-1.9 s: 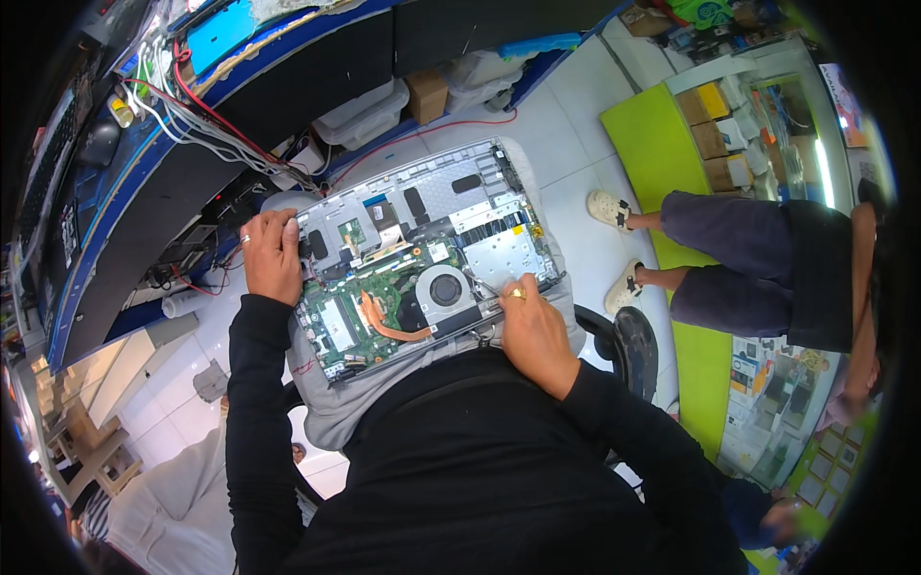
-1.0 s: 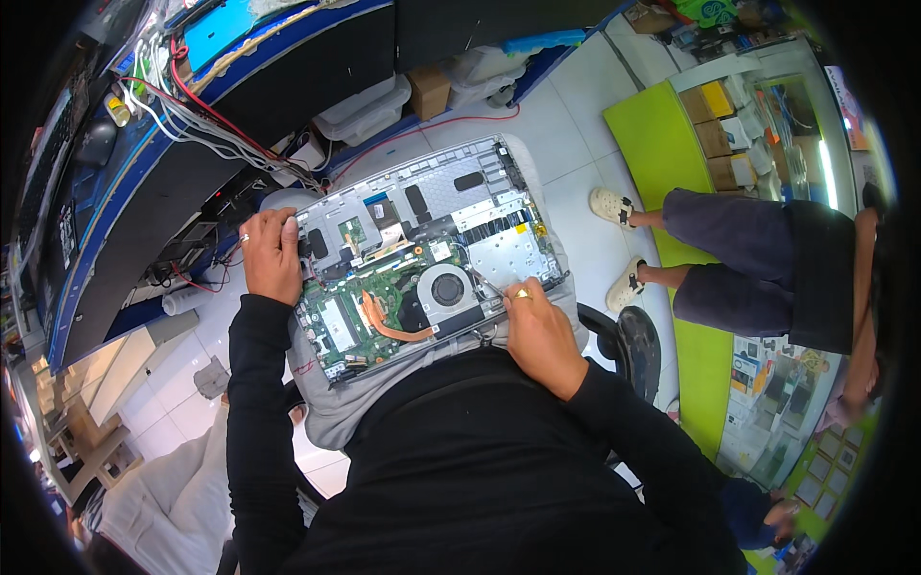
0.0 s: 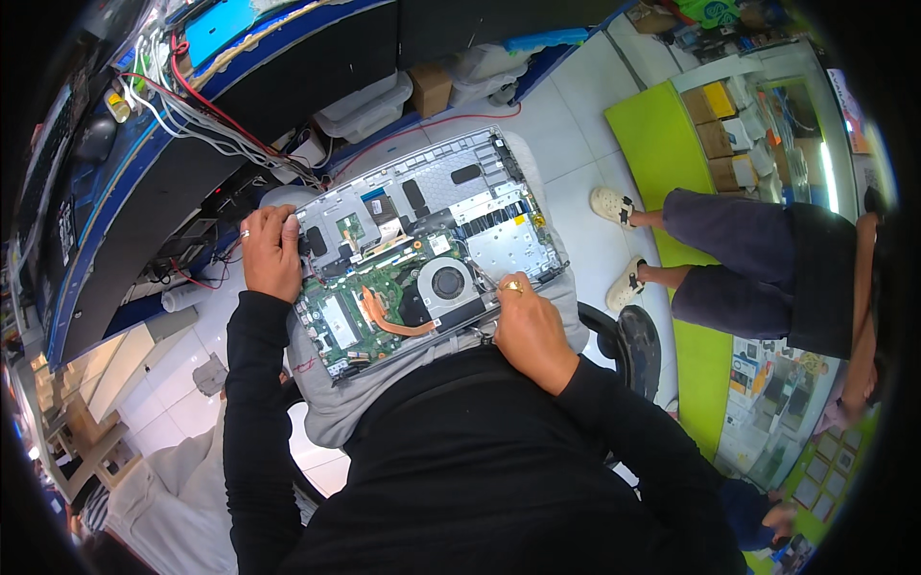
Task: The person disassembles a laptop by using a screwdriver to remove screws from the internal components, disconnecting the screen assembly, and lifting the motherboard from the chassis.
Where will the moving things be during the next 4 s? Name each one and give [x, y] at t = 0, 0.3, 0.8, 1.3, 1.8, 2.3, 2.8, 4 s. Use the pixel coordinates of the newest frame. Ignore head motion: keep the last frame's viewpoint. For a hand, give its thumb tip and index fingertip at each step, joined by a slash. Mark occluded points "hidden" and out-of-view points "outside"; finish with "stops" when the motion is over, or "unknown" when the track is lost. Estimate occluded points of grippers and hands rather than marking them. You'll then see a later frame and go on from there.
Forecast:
metal tweezers: [486, 286] [488, 280] [502, 299] [502, 298] [502, 293] [496, 284] [482, 231] [466, 243]
right hand: [509, 305]/[505, 292] [507, 298]/[506, 293] [525, 320]/[521, 310] [520, 317]/[522, 313] [526, 306]/[525, 299] [524, 300]/[525, 294] [484, 253]/[492, 243] [468, 251]/[471, 248]

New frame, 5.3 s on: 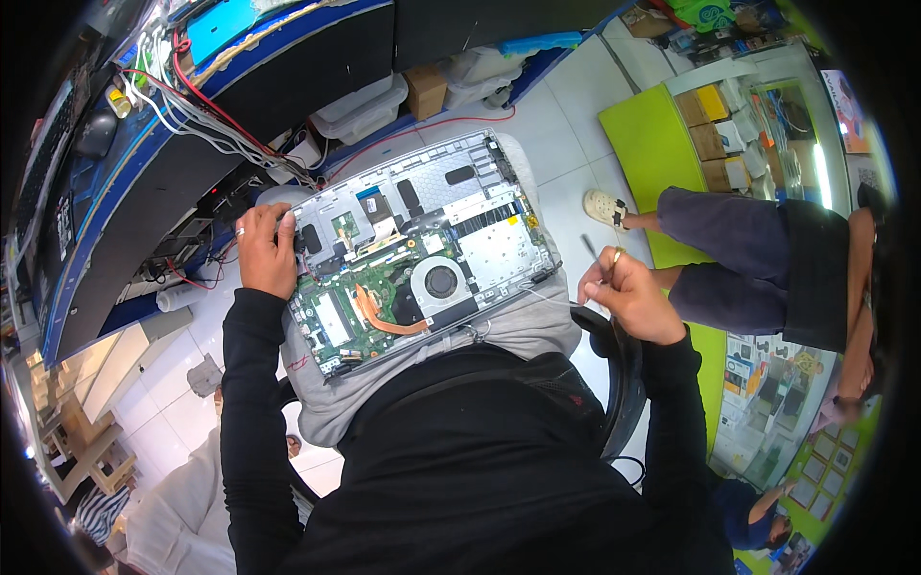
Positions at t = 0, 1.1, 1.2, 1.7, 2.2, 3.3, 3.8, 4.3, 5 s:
metal tweezers: [596, 257] [600, 206] [581, 149] outside hidden hidden hidden hidden hidden
left hand: [287, 216]/[286, 210] [299, 220]/[292, 212] [298, 217]/[293, 210] [306, 218]/[298, 212] [278, 230]/[270, 221] [256, 220]/[257, 216] [259, 215]/[261, 211] stops
right hand: [585, 287]/[600, 286] [595, 225]/[598, 208] [599, 178]/[597, 162] outside outside [532, 217]/[534, 217] [541, 216]/[539, 219] [542, 218]/[541, 221] [543, 222]/[542, 226]

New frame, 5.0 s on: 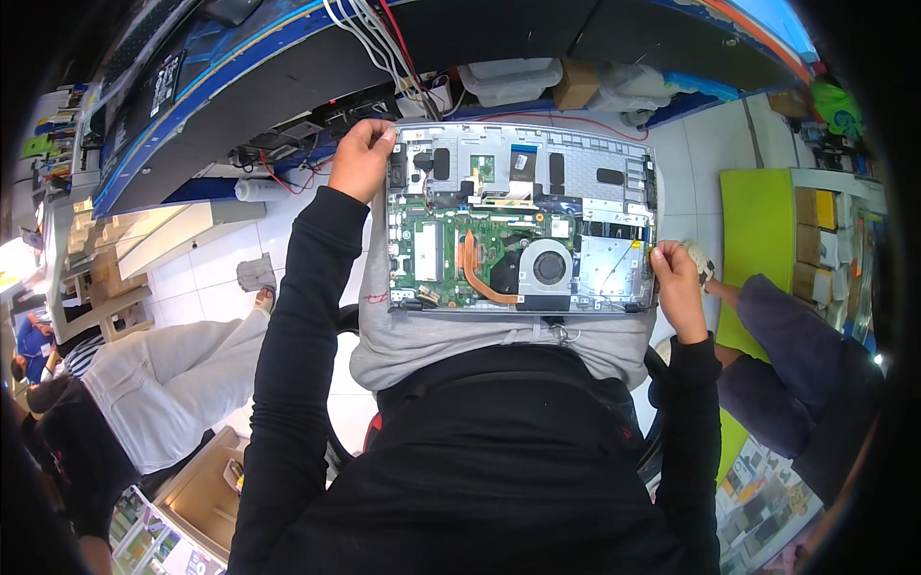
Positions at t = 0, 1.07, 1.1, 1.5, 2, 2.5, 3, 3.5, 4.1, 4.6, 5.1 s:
left hand: [390, 131]/[394, 131] [397, 131]/[398, 135] [396, 132]/[396, 136] [409, 124]/[406, 126] [409, 125]/[409, 128] [409, 127]/[405, 129] [399, 130]/[397, 132] [402, 129]/[401, 128] [374, 131]/[380, 134] [365, 126]/[372, 128] [360, 133]/[363, 140]
right hand: [654, 252]/[650, 255] [674, 250]/[677, 244] [671, 251]/[677, 243] [427, 321]/[427, 314] [423, 316]/[422, 308] [419, 322]/[415, 311] [409, 320]/[407, 309] [408, 314]/[408, 301] [642, 320]/[651, 298] [639, 321]/[650, 311] [648, 277]/[644, 264]

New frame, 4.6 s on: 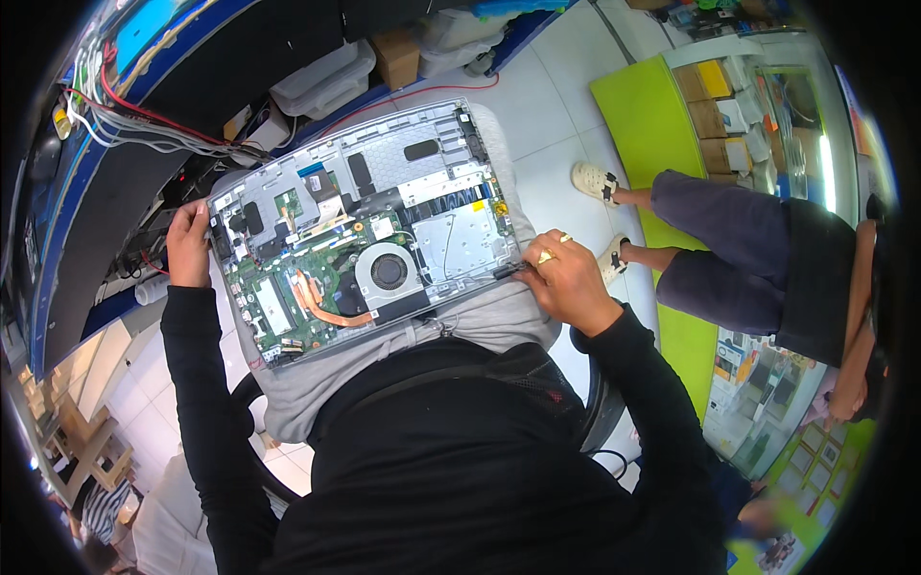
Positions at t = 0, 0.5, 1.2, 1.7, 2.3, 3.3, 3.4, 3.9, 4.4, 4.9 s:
open laptop base with motherboard: [363, 234] [364, 232] [363, 228] [358, 221] [354, 221] [330, 228] [320, 200] [288, 173] [188, 194] [168, 265]
black laptop screen assembly: hidden hidden hidden hidden hidden [378, 300] [378, 300] [378, 300] [378, 300] [389, 217]
left hand: [199, 203]/[208, 201] [198, 212]/[205, 215] [190, 219]/[202, 214] [170, 229]/[186, 213] [185, 266]/[176, 230] [167, 304]/[155, 260] [150, 266]/[145, 224] [118, 240]/[123, 199] [67, 340]/[63, 307] [102, 393]/[95, 359]
right hand: [525, 276]/[530, 264] [513, 230]/[507, 217] [509, 233]/[511, 223] [511, 234]/[511, 224] [513, 235]/[509, 217] [530, 222]/[528, 207] [529, 208]/[527, 188] [502, 173]/[483, 134] [500, 168]/[508, 154] [462, 196]/[466, 185]

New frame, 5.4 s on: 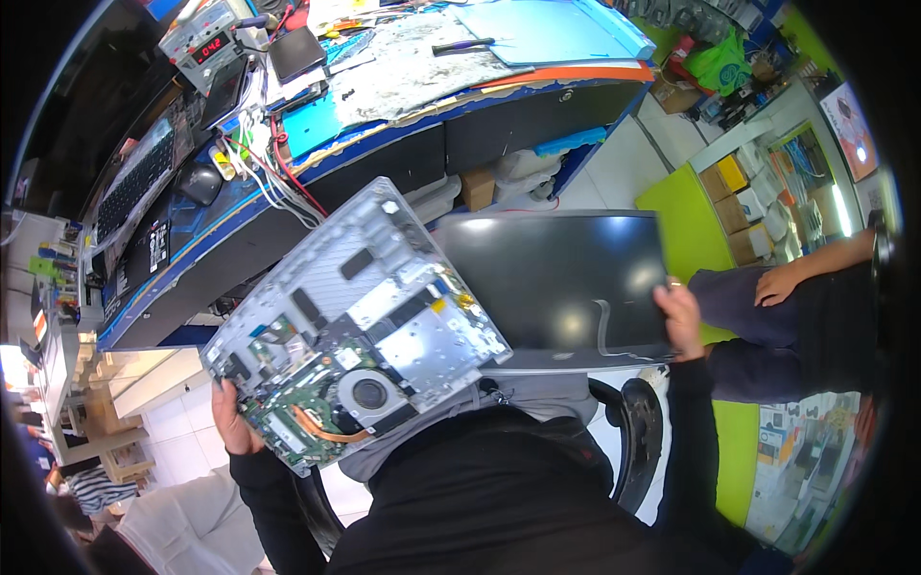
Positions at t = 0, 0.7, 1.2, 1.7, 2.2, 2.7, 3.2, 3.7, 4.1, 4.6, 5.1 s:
open laptop base with motherboard: [353, 331] [451, 352] stops
black laptop screen assembly: [554, 290] [688, 244] [535, 250] [412, 235] [399, 166] [523, 64] [527, 38] [523, 32] [517, 32] [534, 44] [534, 44]
purple and black screwdriver: [462, 47] [462, 47] [462, 47] [462, 47] [564, 67] [660, 104] [652, 73] [643, 57] [628, 47] [626, 138] [564, 294]
left hand: [225, 380]/[231, 354] [355, 322]/[359, 314] [371, 291]/[359, 283] [259, 293]/[277, 275] [252, 190]/[286, 180] [425, 35]/[440, 46] [434, 14]/[456, 27] [438, 5]/[442, 17] outside/[442, 26] [371, 161]/[382, 172] [344, 299]/[345, 292]
right hand: [658, 290]/[651, 281] [764, 317]/[757, 304] [670, 250]/[655, 228] [514, 63]/[513, 52] [527, 4]/[526, 2] [632, 97]/[627, 112] [609, 66]/[623, 74] [601, 52]/[615, 57] [593, 46]/[599, 56] [610, 136]/[616, 176] [555, 299]/[562, 308]

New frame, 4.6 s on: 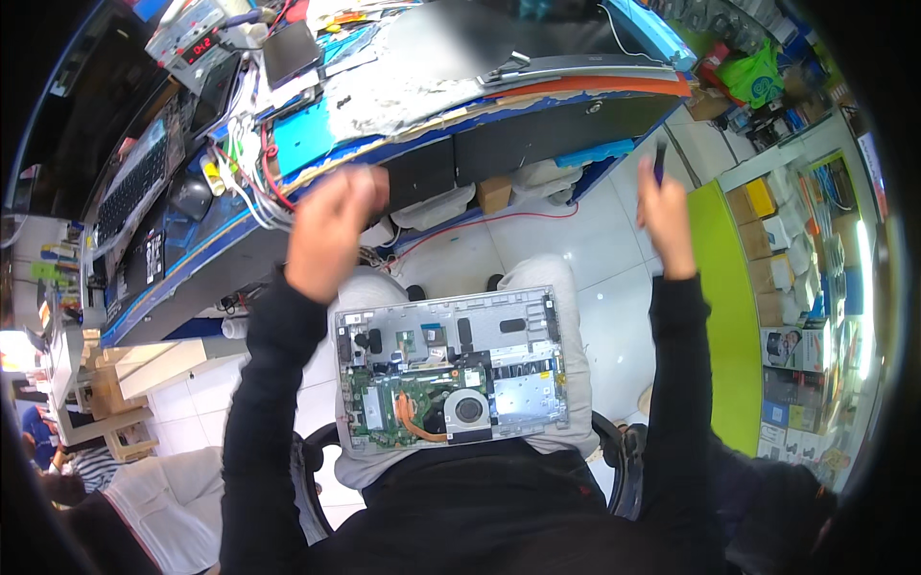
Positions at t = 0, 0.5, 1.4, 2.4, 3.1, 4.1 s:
purple and black screwdriver: [659, 164] [575, 323] [602, 291] [536, 363] [515, 421] hidden
left hand: [366, 182]/[381, 192] [344, 313]/[345, 305] [342, 320]/[342, 315] [357, 345]/[358, 339] [367, 350]/[368, 346] [374, 353]/[373, 350]
right hand: [641, 157]/[642, 201] [564, 327]/[571, 335] [596, 301]/[600, 299] [536, 368]/[555, 329] [511, 426]/[513, 412] [503, 454]/[504, 448]

